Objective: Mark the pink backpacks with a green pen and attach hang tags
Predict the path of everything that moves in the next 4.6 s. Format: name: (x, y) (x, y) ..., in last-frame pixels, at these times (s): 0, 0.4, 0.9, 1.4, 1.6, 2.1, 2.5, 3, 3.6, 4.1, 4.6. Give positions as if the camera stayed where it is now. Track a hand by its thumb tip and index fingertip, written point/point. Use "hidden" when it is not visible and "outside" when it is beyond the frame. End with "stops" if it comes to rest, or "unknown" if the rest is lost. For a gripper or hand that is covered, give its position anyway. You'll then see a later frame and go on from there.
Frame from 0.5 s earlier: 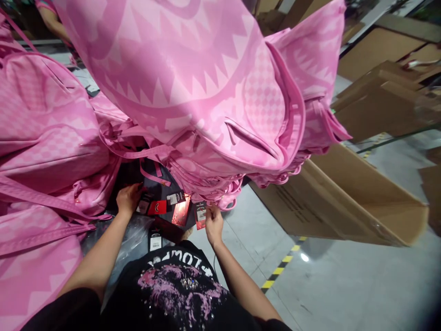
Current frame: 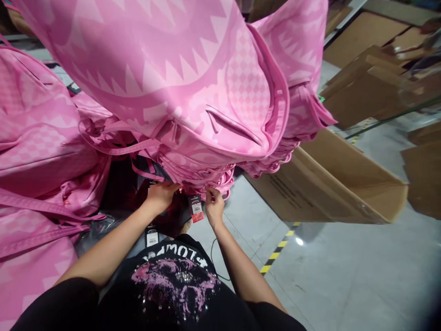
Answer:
left hand: (170, 189)/(177, 187) (195, 190)/(197, 192) (199, 205)/(203, 190) (194, 195)/(198, 195) (196, 198)/(200, 199) (203, 192)/(204, 194) (201, 197)/(205, 198) stops
right hand: (208, 193)/(205, 190) (206, 192)/(205, 189) (222, 186)/(222, 189) (210, 200)/(214, 202) (209, 201)/(207, 200) (206, 190)/(208, 193) (205, 190)/(205, 194) (203, 193)/(202, 194) (205, 194)/(204, 195) stops

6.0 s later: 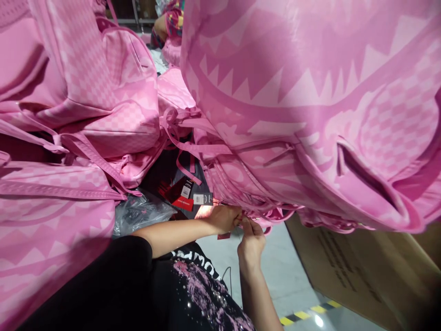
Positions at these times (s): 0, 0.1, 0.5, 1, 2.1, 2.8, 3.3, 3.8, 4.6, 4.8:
black and red hang tag with barcode: hidden hidden hidden hidden (185, 178) (214, 229) (220, 220) (250, 214) (251, 223) (250, 220)
left hand: (239, 220)/(239, 219) (238, 220)/(239, 221) (231, 214)/(231, 210) (173, 177)/(168, 179) (182, 171)/(184, 168) (235, 203)/(236, 204) (245, 196)/(248, 199) (243, 213)/(248, 199) (247, 210)/(246, 211) (252, 210)/(254, 210)
right hand: (245, 219)/(244, 218) (244, 218)/(243, 218) (243, 218)/(241, 218) (214, 219)/(209, 212) (199, 178)/(197, 176) (272, 213)/(269, 202) (268, 206)/(260, 200) (267, 216)/(258, 211) (258, 213)/(252, 214) (260, 209)/(257, 209)

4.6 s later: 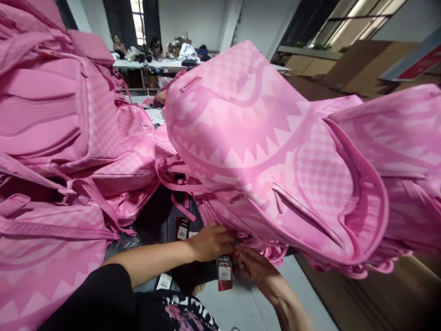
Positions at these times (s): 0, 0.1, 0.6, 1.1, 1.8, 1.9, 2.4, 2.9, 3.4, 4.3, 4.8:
black and red hang tag with barcode: (239, 264) (239, 262) (239, 258) (238, 255) (240, 276) (240, 273) stops
left hand: (234, 249)/(234, 251) (239, 249)/(242, 250) (239, 247)/(244, 248) (239, 246)/(238, 246) (237, 249)/(239, 250) (237, 248)/(238, 248) (234, 244)/(236, 245) (235, 247)/(236, 246) (233, 248)/(234, 249) (232, 248)/(233, 245) (225, 245)/(229, 242)
right hand: (242, 252)/(240, 254) (244, 248)/(244, 249) (245, 242)/(245, 245) unknown

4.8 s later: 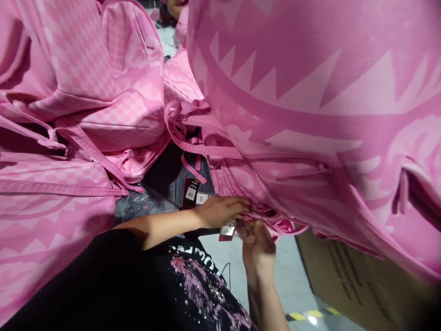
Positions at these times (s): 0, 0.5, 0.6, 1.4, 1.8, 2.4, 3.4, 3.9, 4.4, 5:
black and red hang tag with barcode: hidden (191, 192) (185, 192) (191, 203) (201, 207) (273, 253) (309, 280) hidden hidden hidden
left hand: (241, 214)/(246, 211) (192, 184)/(192, 178) (189, 183)/(189, 179) (180, 179)/(179, 177) (201, 199)/(199, 200) (260, 257)/(257, 259) (350, 304)/(372, 267) (310, 245)/(335, 250) (330, 266)/(361, 280) (334, 262)/(343, 268)
right hand: (257, 220)/(253, 228) (199, 185)/(195, 178) (199, 181)/(196, 180) (198, 211)/(197, 201) (210, 212)/(210, 202) (292, 281)/(280, 276) unknown

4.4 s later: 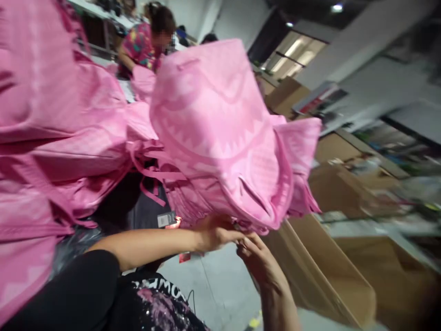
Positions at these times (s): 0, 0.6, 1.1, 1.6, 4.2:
left hand: (239, 238)/(250, 241) (242, 237)/(245, 239) (238, 233)/(239, 236) (239, 239)/(244, 239) (235, 230)/(241, 226)
right hand: (246, 239)/(246, 242) (251, 236)/(249, 239) (252, 236)/(250, 240) (253, 236)/(251, 241) (237, 235)/(238, 230)

